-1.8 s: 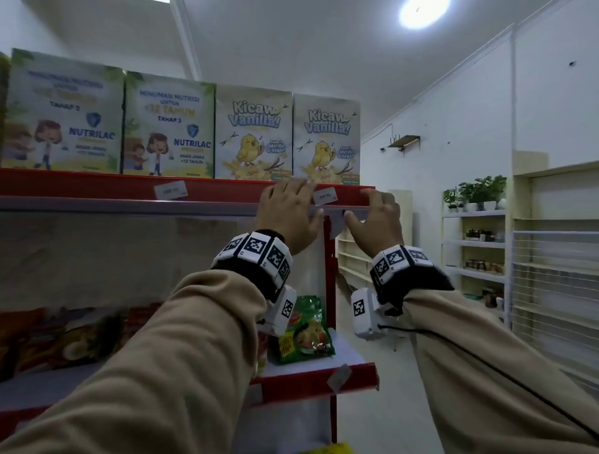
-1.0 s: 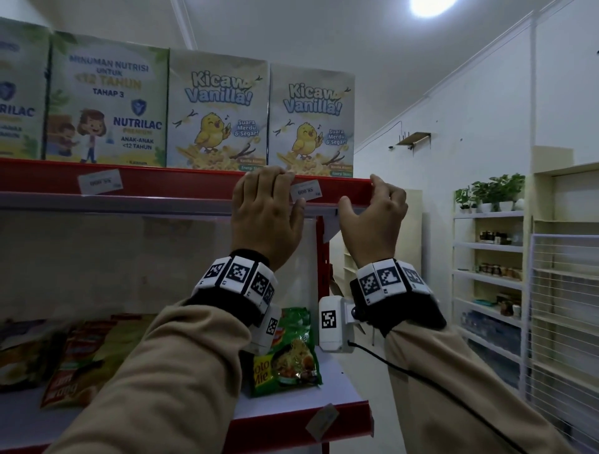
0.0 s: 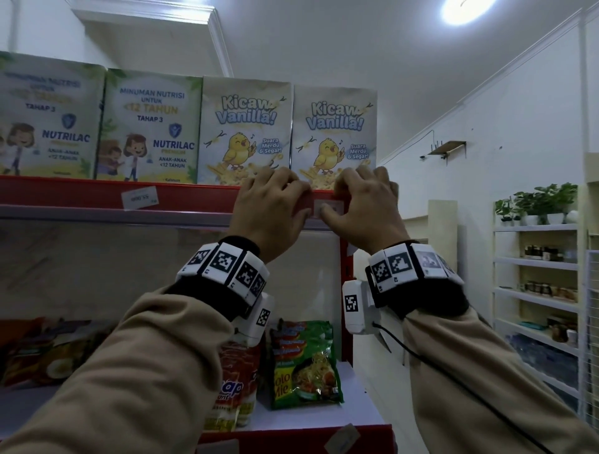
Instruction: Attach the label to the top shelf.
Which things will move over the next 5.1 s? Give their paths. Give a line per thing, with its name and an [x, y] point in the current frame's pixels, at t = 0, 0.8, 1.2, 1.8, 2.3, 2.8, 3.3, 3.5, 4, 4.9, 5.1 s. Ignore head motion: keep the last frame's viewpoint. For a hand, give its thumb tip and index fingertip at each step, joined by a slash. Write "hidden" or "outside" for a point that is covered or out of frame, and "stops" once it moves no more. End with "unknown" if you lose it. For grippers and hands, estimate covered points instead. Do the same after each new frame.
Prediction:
small white price label: [327, 208] [324, 204] [318, 175] [294, 176] [283, 189] [286, 201] [286, 208] [286, 208] [279, 207] [284, 206] [284, 206]
left hand: [308, 211]/[302, 187] [299, 205]/[280, 185] [290, 186]/[279, 185] [275, 182]/[273, 179] [272, 181]/[269, 179] [274, 186]/[271, 182] [271, 188]/[272, 183] [272, 187]/[272, 185] [262, 190]/[265, 182] [121, 202]/[125, 180] [125, 201]/[124, 178]
right hand: [320, 205]/[339, 192] [318, 205]/[320, 194] [318, 168]/[320, 162] [305, 169]/[297, 167] [290, 182]/[283, 181] [290, 197]/[293, 195] [292, 197]/[291, 195] [292, 197]/[291, 195] [277, 204]/[278, 191] [156, 199]/[165, 188] [143, 197]/[150, 187]

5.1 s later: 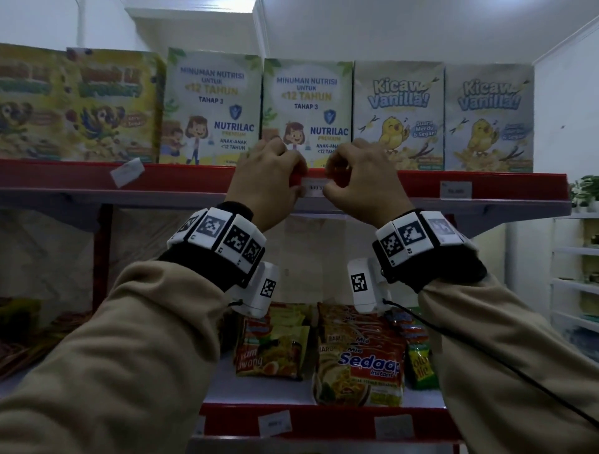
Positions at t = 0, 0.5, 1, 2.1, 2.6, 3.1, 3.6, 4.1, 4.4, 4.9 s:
small white price label: [314, 188] [312, 187] [311, 178] [259, 150] [254, 169] [255, 178] [256, 184] stops
left hand: [304, 187]/[300, 164] [299, 185]/[295, 165] [281, 180]/[265, 169] [237, 169]/[234, 163] [240, 165]/[239, 165] [241, 165]/[240, 164] [241, 165]/[237, 167] [239, 167]/[234, 166] [214, 171]/[227, 166] [145, 176]/[167, 157]
right hand: [325, 182]/[329, 173] [309, 186]/[315, 174] [303, 168]/[313, 170] [268, 148]/[265, 146] [259, 169]/[258, 162] [261, 175]/[266, 172] [262, 178]/[265, 174] [267, 184]/[264, 169] [260, 179]/[255, 164] [187, 178]/[199, 165]

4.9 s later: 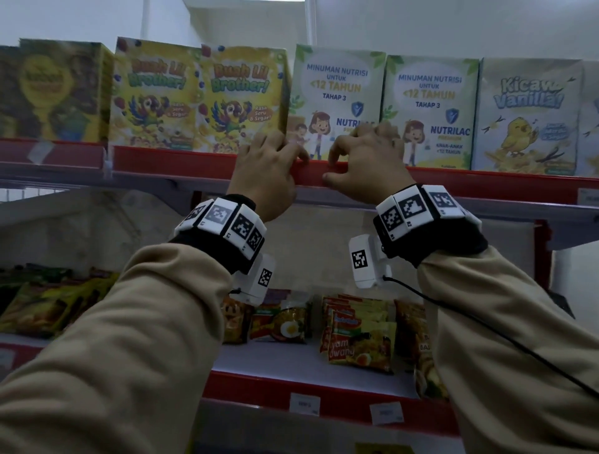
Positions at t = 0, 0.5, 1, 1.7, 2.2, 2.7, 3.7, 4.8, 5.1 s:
small white price label: [264, 170] [261, 171] [257, 172] [258, 147] [248, 149] [243, 151] [175, 150] [182, 170] [182, 169]
left hand: [285, 171]/[301, 153] [241, 172]/[243, 155] [239, 172]/[241, 152] [234, 144]/[237, 147] [237, 149]/[239, 150] [219, 150]/[221, 147] [163, 154]/[168, 140] [167, 155]/[171, 152] [166, 152]/[171, 150]
right hand: [322, 174]/[331, 162] [269, 173]/[287, 159] [256, 172]/[255, 155] [260, 148]/[265, 138] [247, 150]/[255, 143] [252, 143]/[251, 139] [186, 145]/[183, 140] [191, 159]/[190, 159] [192, 160]/[191, 158]

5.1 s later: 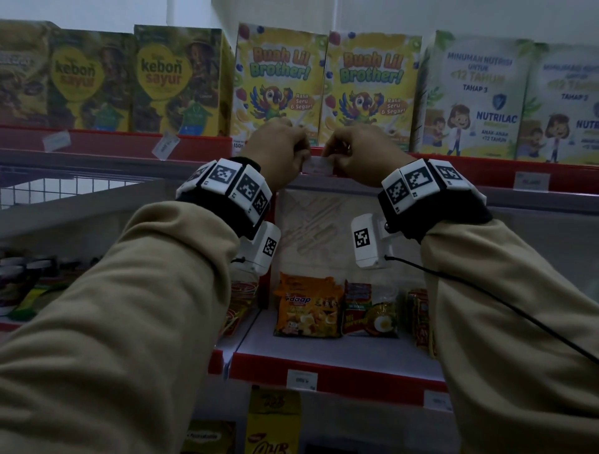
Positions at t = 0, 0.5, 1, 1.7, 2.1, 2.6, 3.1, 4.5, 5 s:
small white price label: [166, 146] [166, 146] [166, 146] [166, 146] [166, 146] [166, 146] [161, 146] [117, 140] [117, 117]
left hand: [306, 148]/[304, 145] [301, 148]/[301, 141] [246, 158]/[262, 151] [174, 166]/[192, 155] [162, 161]/[170, 133] [144, 150]/[142, 128] [135, 150]/[130, 132] [98, 132]/[104, 131] [84, 126]/[89, 118]
right hand: [330, 156]/[325, 153] [328, 155]/[327, 149] [287, 151]/[291, 141] [215, 144]/[219, 136] [209, 149]/[221, 138] [178, 151]/[196, 136] [155, 135]/[172, 129] [101, 144]/[114, 127] [112, 114]/[118, 113]

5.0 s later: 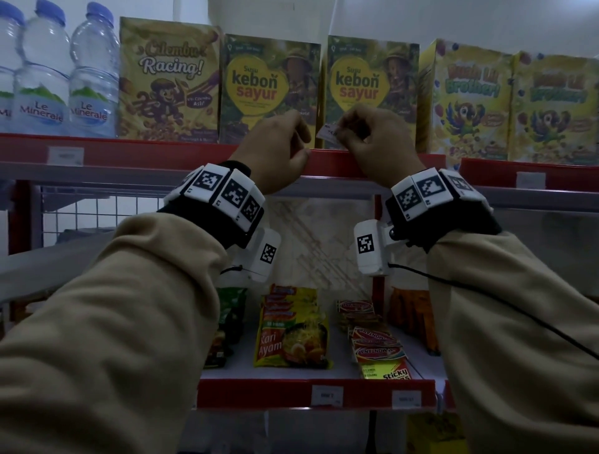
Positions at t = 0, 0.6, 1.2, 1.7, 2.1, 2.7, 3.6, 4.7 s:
small white price label: [330, 134] [325, 153] [324, 165] [322, 169] [321, 169] hidden hidden hidden
small white price label: [243, 161] [243, 161] [243, 161] [243, 161] [243, 161] [243, 161] [230, 175] [225, 124]
left hand: [307, 143]/[304, 134] [309, 139]/[306, 139] [313, 143]/[307, 143] [309, 141]/[305, 141] [307, 137]/[299, 145] [218, 162]/[225, 142] [221, 162]/[217, 140] [191, 117]/[195, 133]
right hand: [338, 130]/[336, 129] [333, 156]/[331, 148] [331, 159]/[333, 152] [331, 159]/[332, 145] [320, 154]/[314, 145] [258, 152]/[276, 141] [222, 159]/[238, 149] [218, 127]/[230, 106]

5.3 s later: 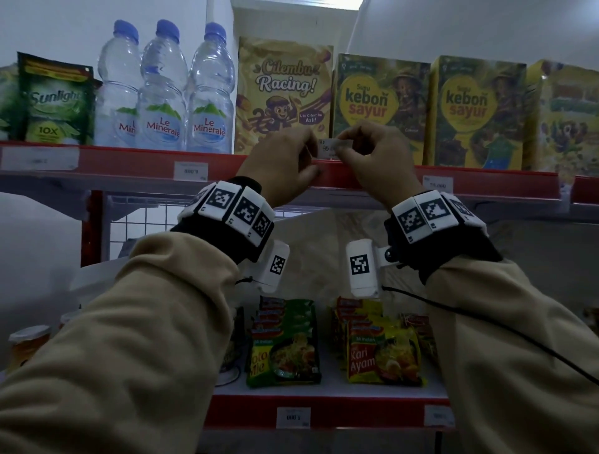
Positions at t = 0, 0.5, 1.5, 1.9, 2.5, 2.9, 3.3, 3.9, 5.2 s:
small white price label: [332, 148] [300, 153] [288, 169] [287, 173] [287, 177] [285, 176] [274, 175] [291, 176] hidden
small white price label: [191, 171] [191, 171] [191, 171] [191, 171] [191, 171] [191, 171] [191, 171] [191, 171] [181, 145]
left hand: [318, 163]/[314, 151] [288, 164]/[277, 148] [279, 149]/[268, 154] [279, 152]/[269, 153] [276, 154]/[266, 152] [266, 160]/[262, 154] [243, 165]/[254, 151] [178, 175]/[175, 151] [166, 169]/[160, 146]
right hand: [338, 144]/[336, 142] [305, 149]/[303, 147] [294, 165]/[298, 161] [297, 166]/[300, 162] [297, 169]/[298, 158] [296, 169]/[294, 155] [267, 166]/[278, 156] [204, 171]/[231, 153] [173, 138]/[181, 133]

